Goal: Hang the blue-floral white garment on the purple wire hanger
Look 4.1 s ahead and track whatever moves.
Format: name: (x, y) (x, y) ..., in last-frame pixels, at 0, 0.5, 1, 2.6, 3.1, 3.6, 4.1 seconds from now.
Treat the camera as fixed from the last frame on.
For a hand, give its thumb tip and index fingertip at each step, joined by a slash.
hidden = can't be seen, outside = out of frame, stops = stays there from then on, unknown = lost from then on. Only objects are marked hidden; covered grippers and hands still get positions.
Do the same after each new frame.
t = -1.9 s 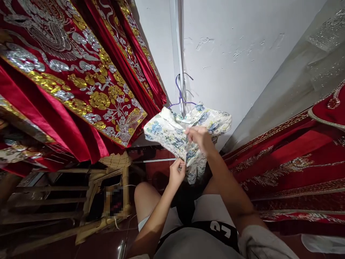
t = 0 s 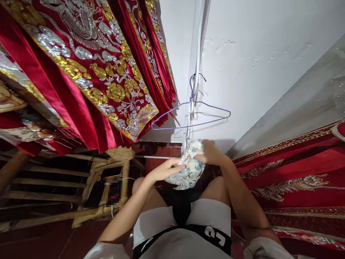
blue-floral white garment: (189, 167) (182, 156) (186, 147) (196, 139) (191, 139) (186, 138) (186, 145)
purple wire hanger: (192, 106) (192, 106) (198, 109) (192, 93) (205, 94) (219, 96) (199, 105)
left hand: (185, 165)/(187, 168) (162, 165)/(153, 170) (162, 130)/(159, 132) (161, 108)/(162, 110) unknown
right hand: (194, 156)/(197, 156) (201, 129)/(195, 119) (209, 133)/(207, 133) (245, 114)/(234, 110) (186, 159)/(188, 129) (224, 136)/(235, 112) (200, 155)/(202, 145)

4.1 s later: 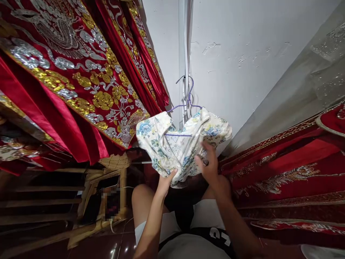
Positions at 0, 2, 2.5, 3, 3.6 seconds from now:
blue-floral white garment: (182, 147) (182, 142) (204, 141) (200, 171) (179, 158)
left hand: (177, 169)/(170, 158) (138, 121)/(144, 126) (180, 153)/(181, 153) (197, 145)/(197, 147) (160, 160)/(154, 163)
right hand: (196, 157)/(198, 146) (189, 146)/(189, 154) (209, 154)/(209, 162) (195, 155)/(191, 158) (189, 128)/(187, 126)

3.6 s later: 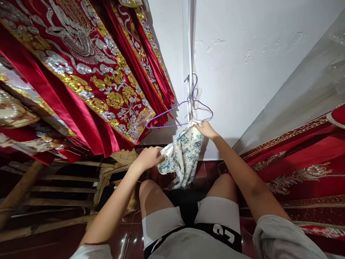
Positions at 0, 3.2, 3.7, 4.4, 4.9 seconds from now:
blue-floral white garment: (183, 155) (184, 143) (190, 136) (190, 147) (188, 139)
left hand: (165, 156)/(160, 158) (179, 164)/(179, 161) (193, 158)/(193, 162) (189, 114)/(190, 117) (148, 142)/(150, 141)
right hand: (193, 126)/(191, 124) (194, 158)/(198, 166) (191, 138)/(194, 147) (190, 117)/(192, 126) (191, 150)/(192, 158)

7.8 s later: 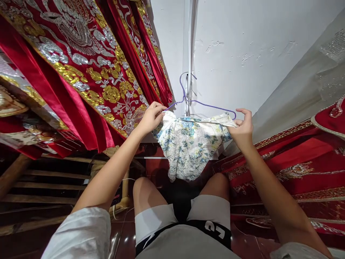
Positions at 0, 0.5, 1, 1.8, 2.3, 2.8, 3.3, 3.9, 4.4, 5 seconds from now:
blue-floral white garment: (190, 144) (195, 141) (189, 139) (184, 129) (184, 132) (185, 135) (181, 143) (178, 137) (188, 138) (187, 139)
purple wire hanger: (187, 103) (184, 101) (185, 99) (172, 89) (178, 93) (185, 97) (191, 101) stops
left hand: (165, 114)/(168, 111) (167, 110)/(168, 110) (154, 113)/(156, 114) (150, 111)/(147, 116) unknown

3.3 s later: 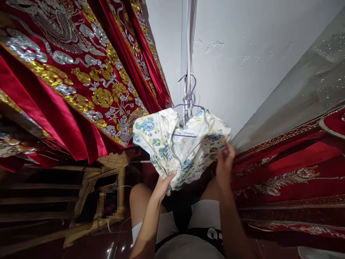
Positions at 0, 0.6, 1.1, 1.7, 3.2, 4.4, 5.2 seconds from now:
blue-floral white garment: (181, 147) (177, 142) (188, 143) (188, 145) (186, 167) (185, 150) (195, 153)
purple wire hanger: (189, 106) (189, 106) (189, 106) (189, 106) (189, 106) (198, 109) (192, 107)
left hand: (176, 171)/(173, 162) (179, 173)/(171, 167) (192, 174)/(192, 169) (184, 117)/(186, 118) (184, 171)/(184, 163) (151, 128)/(156, 128) (162, 119)/(167, 120)
right hand: (216, 152)/(218, 148) (185, 169)/(187, 179) (195, 119)/(196, 128) (192, 135)/(192, 142) (193, 152)/(194, 150) (210, 143)/(211, 144) (231, 137)/(232, 124)

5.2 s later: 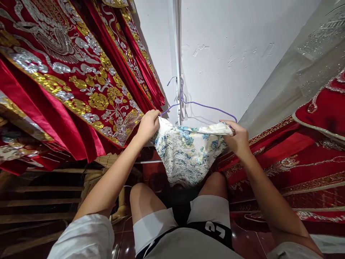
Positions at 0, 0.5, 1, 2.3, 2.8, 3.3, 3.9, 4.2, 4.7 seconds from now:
blue-floral white garment: (189, 150) (193, 145) (189, 144) hidden (172, 145) (168, 148) (181, 140) (181, 142) (182, 146)
left hand: (156, 119)/(161, 120) (154, 113)/(153, 117) (155, 116)/(155, 119) unknown
right hand: (221, 132)/(222, 120) (225, 130)/(226, 126) unknown

